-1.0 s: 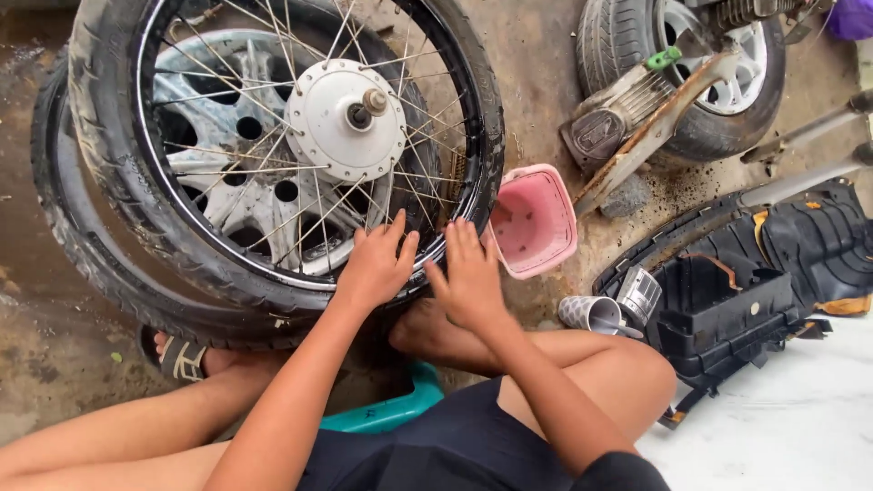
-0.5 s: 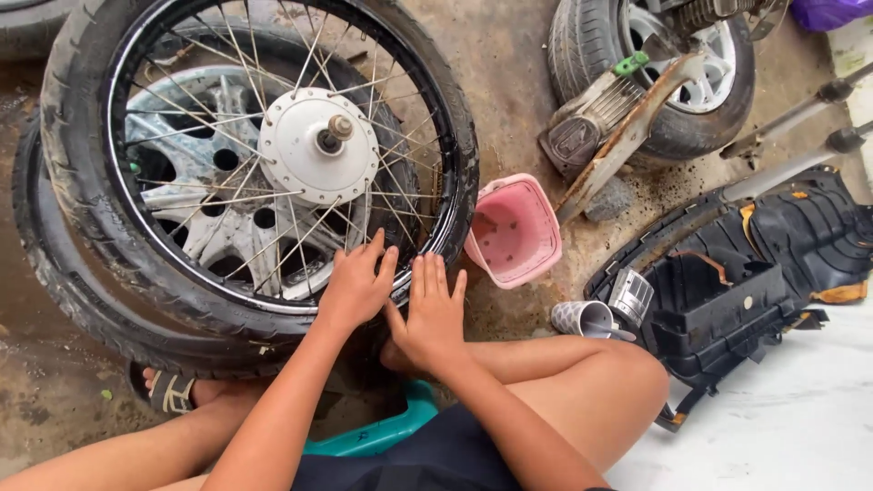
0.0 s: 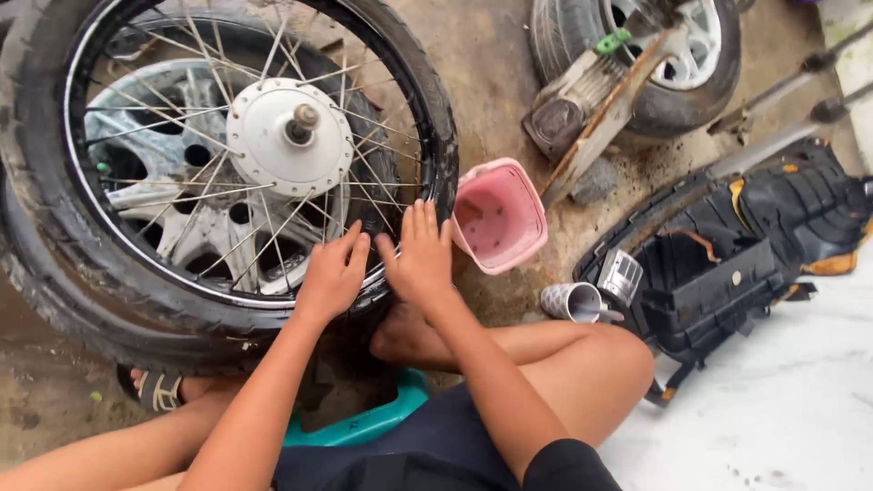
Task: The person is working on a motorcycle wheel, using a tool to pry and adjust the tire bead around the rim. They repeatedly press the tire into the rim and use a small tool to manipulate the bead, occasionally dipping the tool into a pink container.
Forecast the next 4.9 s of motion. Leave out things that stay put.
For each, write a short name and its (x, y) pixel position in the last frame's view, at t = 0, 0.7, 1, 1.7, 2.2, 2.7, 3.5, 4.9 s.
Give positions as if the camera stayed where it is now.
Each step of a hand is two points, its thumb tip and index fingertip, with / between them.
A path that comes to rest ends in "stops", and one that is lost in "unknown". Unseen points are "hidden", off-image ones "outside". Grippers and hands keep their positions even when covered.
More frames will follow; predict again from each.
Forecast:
left hand: (366, 233)/(363, 221) (374, 244)/(359, 227) (369, 252)/(362, 229) (363, 253)/(363, 233) stops
right hand: (377, 239)/(408, 208) (378, 259)/(407, 224) (388, 237)/(418, 206) (389, 234)/(420, 202) (386, 269)/(414, 232) (399, 227)/(428, 196) (403, 255)/(425, 219) (407, 240)/(421, 202)

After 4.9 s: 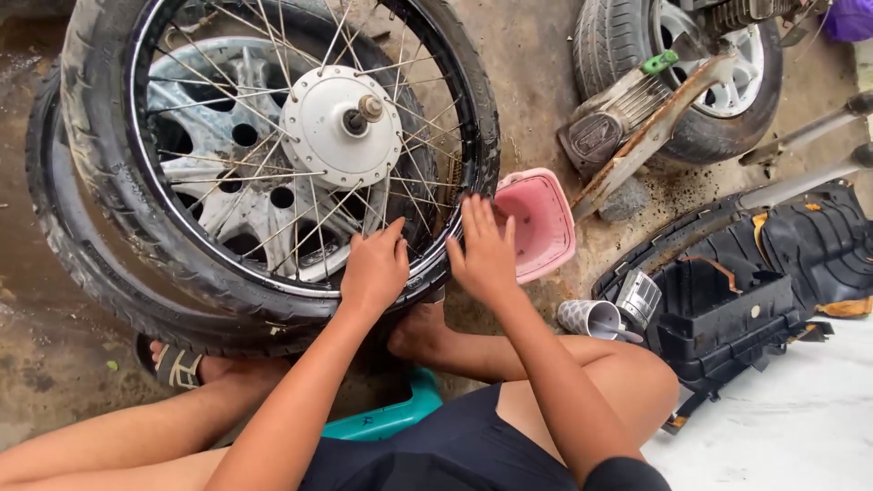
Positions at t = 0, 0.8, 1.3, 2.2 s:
right hand: (445, 238)/(462, 201) (438, 225)/(464, 195) (420, 267)/(449, 231) (424, 280)/(443, 247)

